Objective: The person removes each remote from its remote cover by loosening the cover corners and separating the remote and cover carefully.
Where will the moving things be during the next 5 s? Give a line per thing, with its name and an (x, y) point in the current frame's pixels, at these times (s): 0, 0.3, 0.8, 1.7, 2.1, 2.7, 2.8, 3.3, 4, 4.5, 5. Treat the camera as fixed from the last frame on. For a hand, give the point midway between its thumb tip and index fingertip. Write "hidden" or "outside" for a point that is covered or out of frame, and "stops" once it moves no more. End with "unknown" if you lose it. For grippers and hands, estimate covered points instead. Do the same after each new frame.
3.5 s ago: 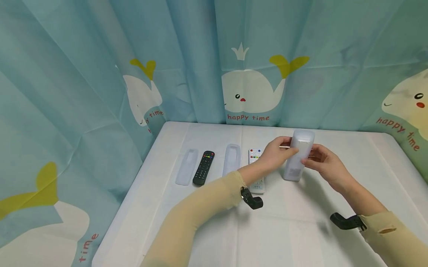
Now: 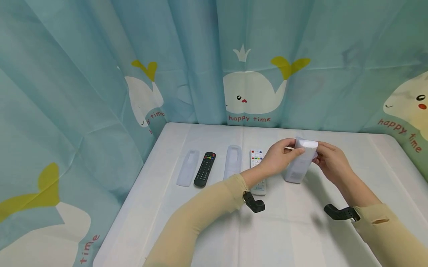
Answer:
left hand: (304, 146) (302, 145) (300, 138) (293, 147) (295, 146) (293, 150) (293, 150) (291, 152) (291, 157) (290, 163) (292, 161)
right hand: (312, 145) (314, 145) (314, 145) (312, 143) (313, 143) (313, 152) (312, 152) (310, 155) (307, 160) (307, 166) (307, 164)

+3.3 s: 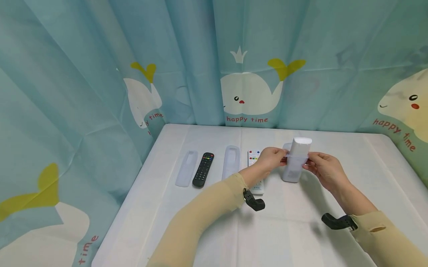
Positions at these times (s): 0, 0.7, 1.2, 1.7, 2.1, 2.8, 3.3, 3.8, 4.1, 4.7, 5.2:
left hand: (288, 152) (288, 157) (287, 163) (289, 160) (287, 160) (287, 159) (285, 158) (284, 162) stops
right hand: (306, 154) (303, 160) (303, 165) (303, 164) (302, 162) (305, 160) (303, 159) (302, 164) (300, 168) (300, 171) (305, 141)

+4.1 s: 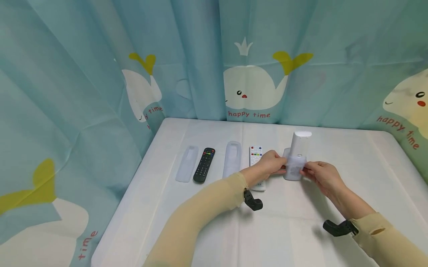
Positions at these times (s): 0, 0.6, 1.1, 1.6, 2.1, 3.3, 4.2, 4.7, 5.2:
translucent silicone remote cover: (294, 166) (295, 167) (295, 166) (296, 166) (296, 169) (300, 172) (293, 180) (291, 185) (294, 183)
left hand: (284, 163) (284, 164) (284, 161) (288, 161) (289, 158) (291, 163) (304, 170) (303, 169) (304, 175)
right hand: (303, 165) (303, 168) (310, 138) (305, 139) (309, 131) (311, 134) (304, 136) stops

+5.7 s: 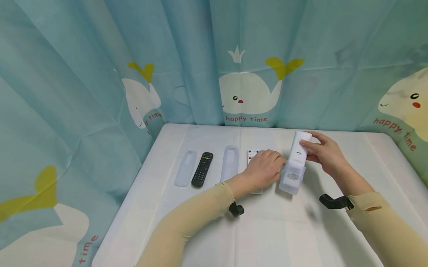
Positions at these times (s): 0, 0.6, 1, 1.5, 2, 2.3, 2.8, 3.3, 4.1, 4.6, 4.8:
translucent silicone remote cover: (292, 178) (288, 176) (293, 178) (288, 176) (292, 178) (291, 178) (285, 187) (286, 188) (285, 177) stops
left hand: (283, 167) (279, 167) (284, 169) (281, 165) (281, 170) (283, 168) (294, 177) (296, 180) (278, 168) stops

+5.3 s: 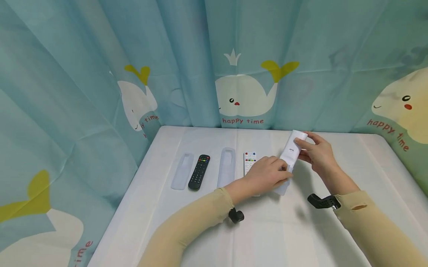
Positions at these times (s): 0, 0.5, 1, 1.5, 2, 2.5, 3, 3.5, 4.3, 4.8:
white remote with QR sticker: (289, 158) (287, 159) (292, 157) (292, 156) (296, 151) (298, 149) (295, 151) (293, 150) (291, 149) (289, 152)
translucent silicone remote cover: (282, 185) (280, 190) (285, 184) (282, 179) (283, 177) (283, 176) (284, 177) (284, 176) (281, 176) (281, 178)
left hand: (288, 177) (288, 180) (286, 178) (271, 172) (271, 175) (278, 174) (280, 172) stops
right hand: (300, 135) (296, 137) (303, 135) (304, 133) (308, 129) (311, 126) (306, 130) (303, 129) (299, 131) (298, 132)

